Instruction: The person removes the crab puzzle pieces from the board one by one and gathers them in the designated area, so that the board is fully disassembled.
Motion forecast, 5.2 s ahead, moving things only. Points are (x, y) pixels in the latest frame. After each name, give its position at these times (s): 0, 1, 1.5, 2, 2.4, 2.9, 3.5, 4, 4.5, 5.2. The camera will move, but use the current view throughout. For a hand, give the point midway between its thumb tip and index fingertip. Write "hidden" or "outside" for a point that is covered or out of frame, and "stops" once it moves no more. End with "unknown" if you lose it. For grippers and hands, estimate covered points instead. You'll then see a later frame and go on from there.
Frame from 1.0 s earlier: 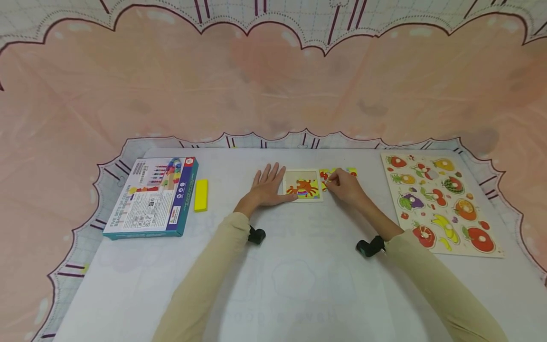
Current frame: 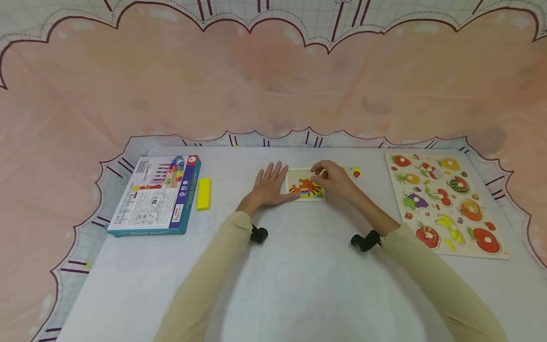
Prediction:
orange crab body puzzle piece: (306, 183) (306, 184) (306, 182) (306, 182) (306, 181) (306, 181) (306, 180) (307, 180) (311, 177) (347, 176)
right hand: (306, 176) (298, 178) (296, 180) (295, 181) (296, 181) (296, 181) (297, 179) (297, 178) (302, 170) (337, 170)

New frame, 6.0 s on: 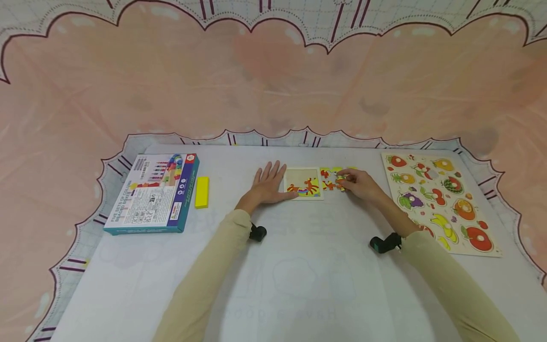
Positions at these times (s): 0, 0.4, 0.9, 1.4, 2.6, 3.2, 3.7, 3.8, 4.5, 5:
yellow and red crab side puzzle piece: (314, 182) (314, 182) (314, 182) (314, 182) (313, 182) (313, 181) (313, 180) (313, 180) (320, 177) (354, 177)
right hand: (332, 179) (332, 180) (334, 181) (321, 176) (302, 183) (302, 183) (303, 182) (302, 183) (308, 179) (343, 178)

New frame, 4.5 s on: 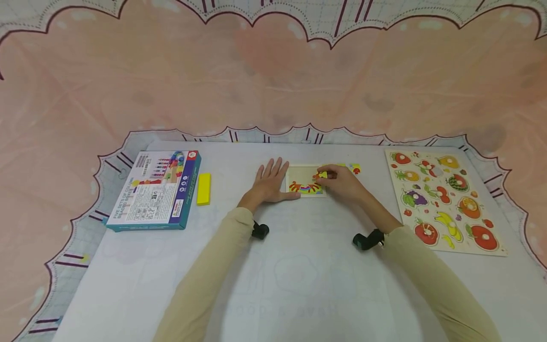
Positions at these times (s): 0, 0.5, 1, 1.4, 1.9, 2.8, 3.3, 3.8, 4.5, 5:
yellow and red crab side puzzle piece: (322, 175) (357, 175) (360, 179) stops
right hand: (311, 177) (346, 176) (350, 181) (349, 181) (349, 182) (315, 182) (296, 181) (291, 185) stops

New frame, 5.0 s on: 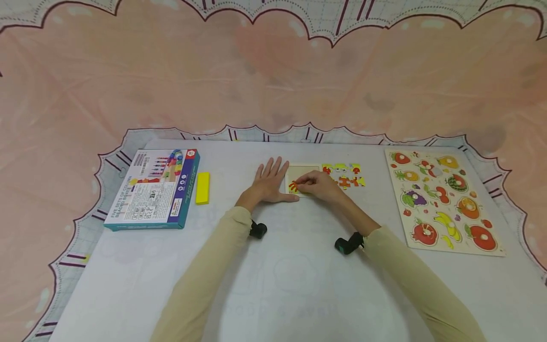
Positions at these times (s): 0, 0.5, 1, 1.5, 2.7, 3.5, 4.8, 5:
crab legs corner puzzle piece: (294, 186) (294, 186) (294, 185) (295, 184) (306, 177) (333, 189) (331, 193) (331, 195)
right hand: (290, 185) (291, 187) (291, 186) (291, 186) (303, 174) (329, 189) (327, 192) (322, 184)

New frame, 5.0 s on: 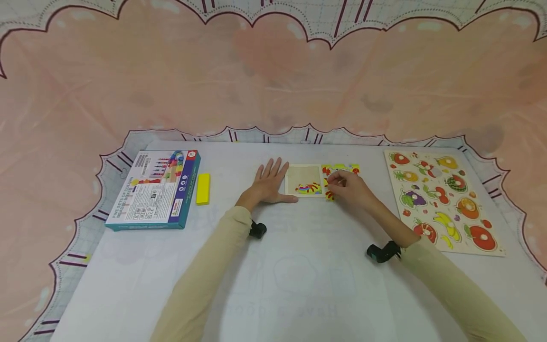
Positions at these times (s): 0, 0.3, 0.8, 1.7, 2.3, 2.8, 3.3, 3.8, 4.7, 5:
crab puzzle piece with blue stripe: (304, 189) (304, 189) (304, 189) (304, 188) (305, 188) (304, 187) (305, 185) (319, 183) (346, 195) (346, 196)
right hand: (322, 185) (308, 184) (299, 186) (298, 188) (299, 188) (299, 187) (300, 183) (316, 177) (341, 189) (340, 190)

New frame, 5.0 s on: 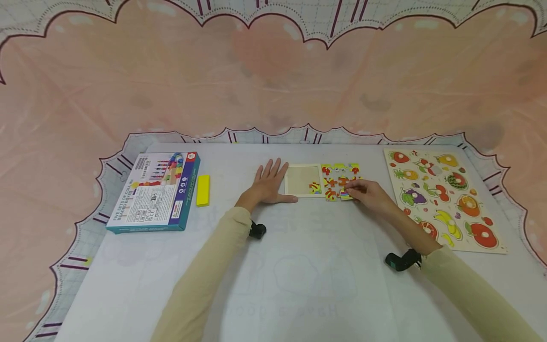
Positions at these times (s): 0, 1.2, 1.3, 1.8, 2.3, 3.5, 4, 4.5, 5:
crab legs corner puzzle piece: (315, 187) (315, 187) (315, 187) (315, 186) (316, 185) (361, 179) (362, 192) stops
right hand: (340, 190) (326, 186) (321, 185) (306, 187) (306, 187) (348, 177) (355, 187) stops

